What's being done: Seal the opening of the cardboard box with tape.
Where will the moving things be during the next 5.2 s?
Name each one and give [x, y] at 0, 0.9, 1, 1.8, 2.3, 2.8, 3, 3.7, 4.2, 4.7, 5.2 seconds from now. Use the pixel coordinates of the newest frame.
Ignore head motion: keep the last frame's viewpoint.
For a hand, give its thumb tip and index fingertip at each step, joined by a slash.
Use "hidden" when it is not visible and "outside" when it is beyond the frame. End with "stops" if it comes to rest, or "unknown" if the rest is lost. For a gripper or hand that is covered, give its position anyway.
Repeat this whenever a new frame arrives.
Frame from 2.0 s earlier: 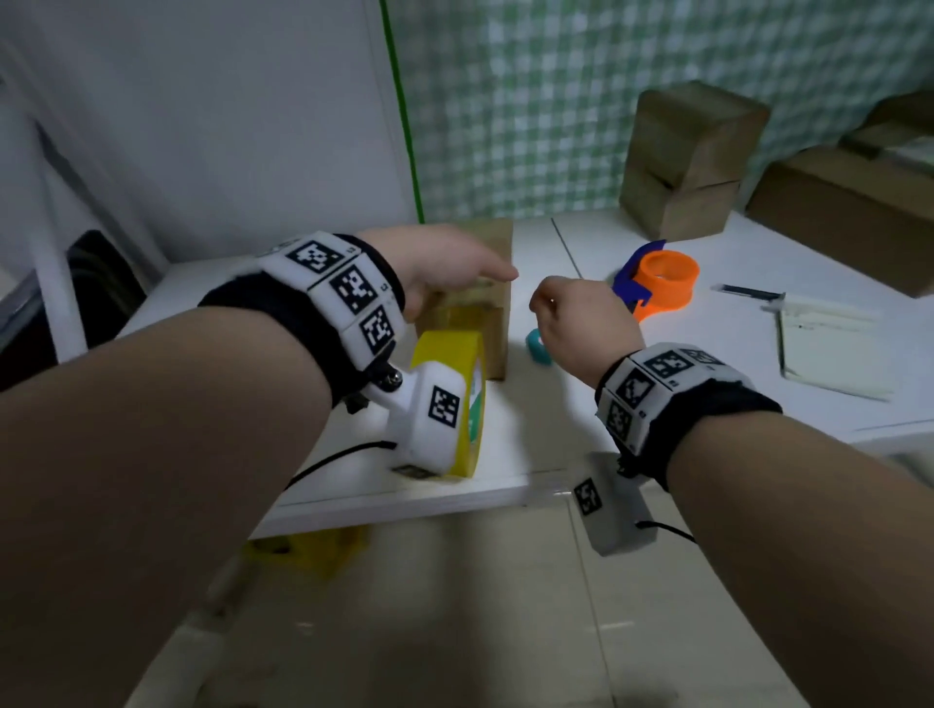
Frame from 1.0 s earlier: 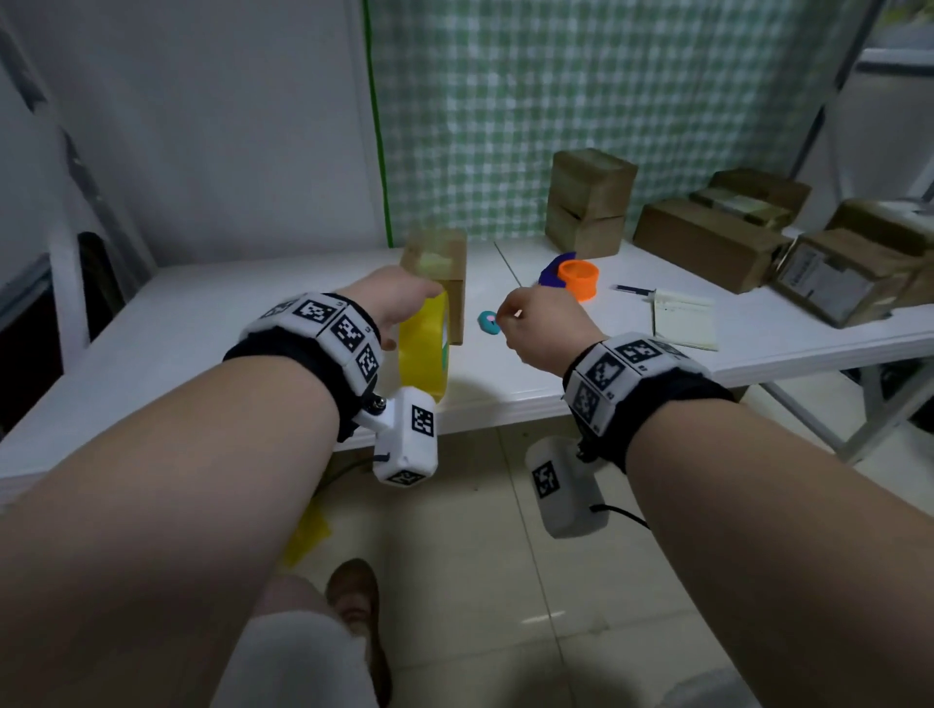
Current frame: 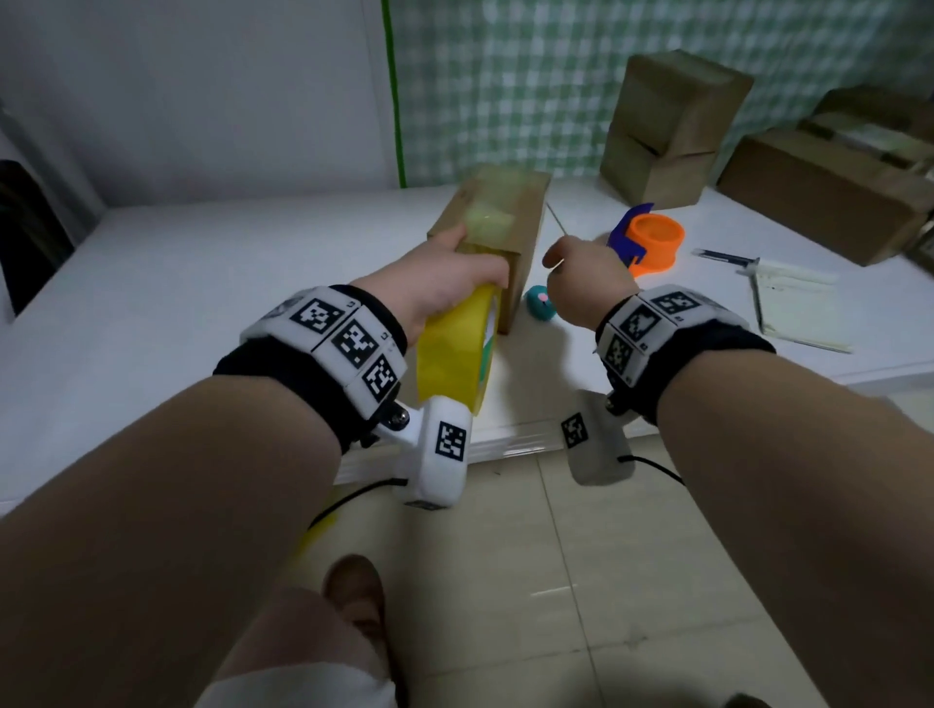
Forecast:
small brown cardboard box: [493, 238] [493, 238] [493, 238] [519, 260] [516, 261] [515, 266] [515, 273] [522, 244] stops
yellow tape roll: [458, 346] [451, 345] [454, 345] [452, 357] [449, 368] [442, 372] stops
small teal tape cutter: [540, 302] [527, 353] [539, 314] [530, 220] [531, 217] [537, 194] [528, 194] [503, 273] [491, 275] [494, 280] [504, 271]
left hand: [517, 280]/[481, 231] [506, 274]/[478, 224] [519, 284]/[487, 229] [497, 278]/[481, 296] [494, 298]/[482, 312] [488, 300]/[479, 320] stops
right hand: [561, 280]/[548, 259] [524, 339]/[547, 347] [543, 306]/[559, 320] [492, 266]/[506, 233] [483, 274]/[507, 228] [516, 212]/[517, 239] [535, 204]/[500, 180] [496, 277]/[504, 274] [487, 279]/[501, 283] [482, 286]/[496, 282] [488, 281]/[499, 277]

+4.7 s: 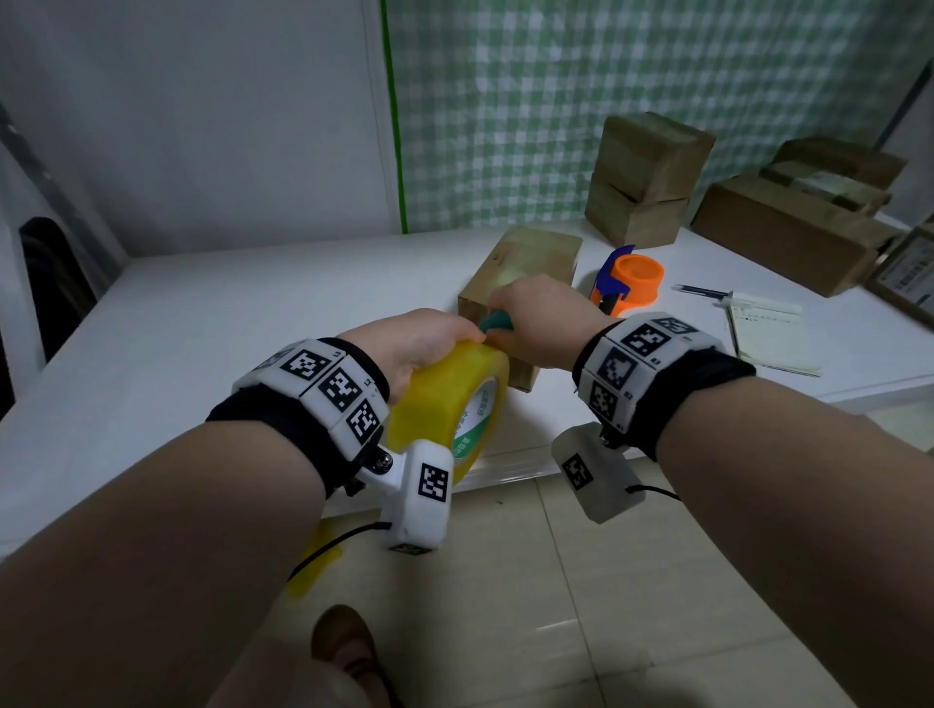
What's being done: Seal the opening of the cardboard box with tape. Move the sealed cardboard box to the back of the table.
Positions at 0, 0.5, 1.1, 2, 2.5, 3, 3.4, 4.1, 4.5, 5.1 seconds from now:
small brown cardboard box: [520, 289] [520, 289] [520, 289] [514, 304] [510, 306] [514, 304] [516, 318] [510, 326] stops
yellow tape roll: [451, 406] [451, 407] [451, 409] [450, 408] [396, 365] [365, 378] [370, 365] stops
small teal tape cutter: [496, 321] [505, 314] [522, 326] [530, 256] [535, 281] [571, 336] [586, 383] stops
left hand: [488, 335]/[480, 356] [486, 336]/[479, 355] [485, 335]/[475, 355] [490, 344]/[478, 359] [413, 329]/[406, 297] [433, 351]/[416, 304] [523, 323]/[502, 280] [512, 368]/[489, 287] [517, 361]/[506, 278] [503, 373]/[495, 282]
right hand: [485, 325]/[496, 321] [491, 322]/[499, 317] [516, 329]/[511, 328] [481, 322]/[503, 283] [496, 304]/[519, 283] [576, 339]/[565, 319] [533, 282]/[532, 283] [517, 342]/[530, 287] [522, 355]/[537, 283] [511, 354]/[515, 284]

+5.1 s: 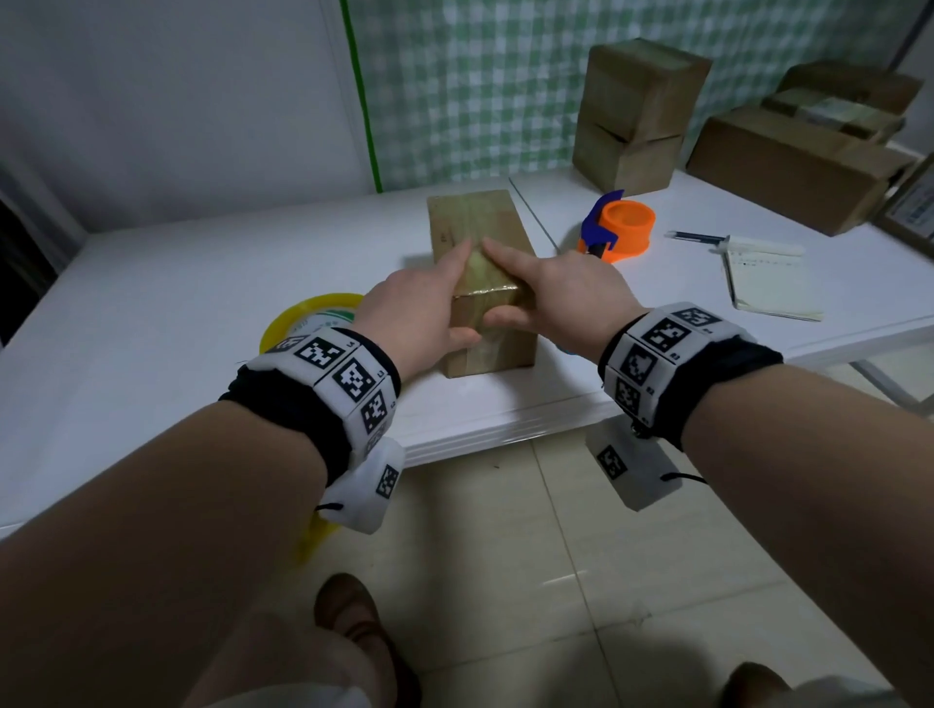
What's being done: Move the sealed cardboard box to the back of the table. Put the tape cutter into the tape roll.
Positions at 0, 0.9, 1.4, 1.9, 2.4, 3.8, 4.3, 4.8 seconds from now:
small brown cardboard box: [483, 282] [483, 280] [479, 282] [480, 280] [476, 178] [517, 185] stops
yellow tape roll: [317, 330] [317, 330] [317, 330] [317, 330] [317, 330] [435, 316] [496, 346] [504, 348]
left hand: [480, 333]/[467, 234] [472, 339]/[466, 233] [459, 339]/[457, 235] [434, 326]/[441, 230] [396, 239]/[411, 209] [434, 304]/[407, 242] [489, 272]/[479, 258] [481, 251]/[485, 261]
right hand: [486, 311]/[488, 234] [516, 317]/[500, 235] [485, 331]/[469, 236] [455, 318]/[488, 234] [465, 207]/[489, 150] [455, 273]/[481, 239] [497, 322]/[514, 263] [517, 267]/[515, 262]

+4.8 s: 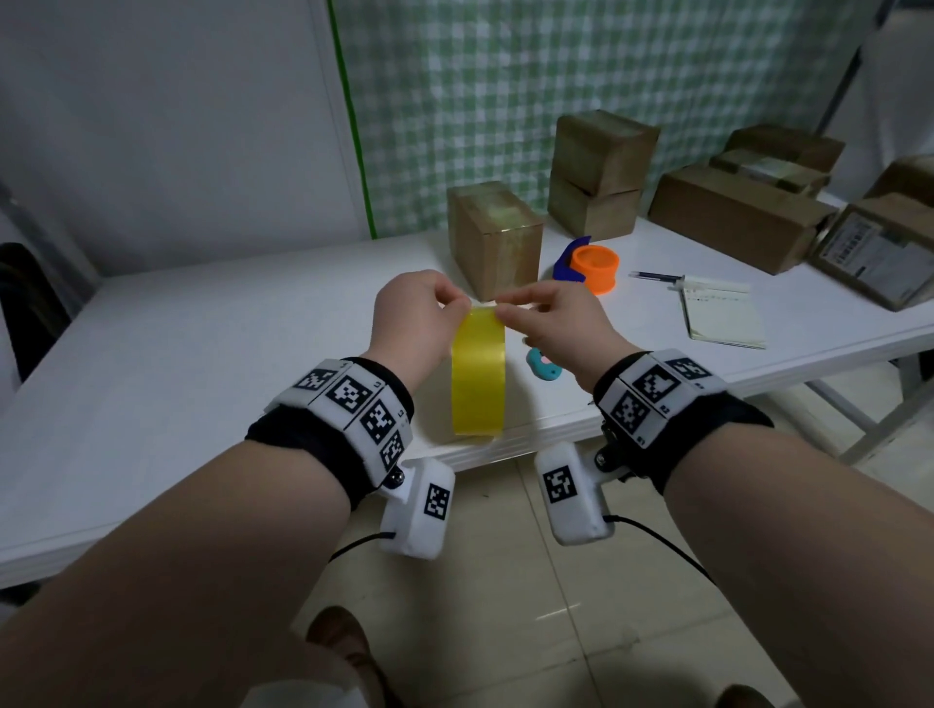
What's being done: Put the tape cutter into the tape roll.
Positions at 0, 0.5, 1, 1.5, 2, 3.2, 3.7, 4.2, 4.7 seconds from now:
left hand: [461, 292]/[466, 301] [459, 291]/[460, 300] [460, 290]/[460, 299] [459, 300]/[448, 269] [445, 306]/[460, 303] [463, 308]/[470, 296] [467, 303]/[468, 306] [472, 293]/[463, 307] [471, 310]/[477, 335]
right hand: [491, 305]/[490, 301] [497, 289]/[497, 298] [495, 287]/[494, 295] [502, 295]/[501, 283] [489, 313]/[514, 295] [490, 305]/[483, 297] [483, 305]/[480, 304] [480, 297]/[490, 309] [494, 309]/[509, 315]

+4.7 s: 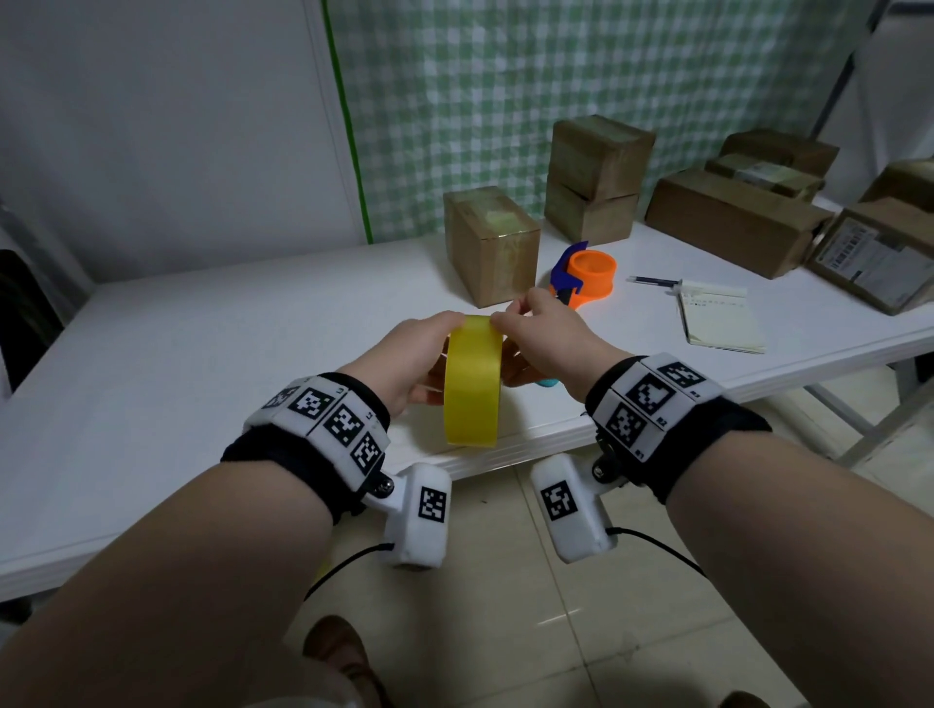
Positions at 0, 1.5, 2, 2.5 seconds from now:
yellow tape roll: [473, 380] [447, 331] [450, 339] [446, 331]
left hand: [469, 317]/[475, 342] [460, 332]/[476, 335] [414, 358]/[427, 322] [426, 347]/[421, 317]
right hand: [492, 317]/[507, 323] [459, 311]/[467, 308] [460, 371]/[471, 311] [473, 356]/[471, 312]

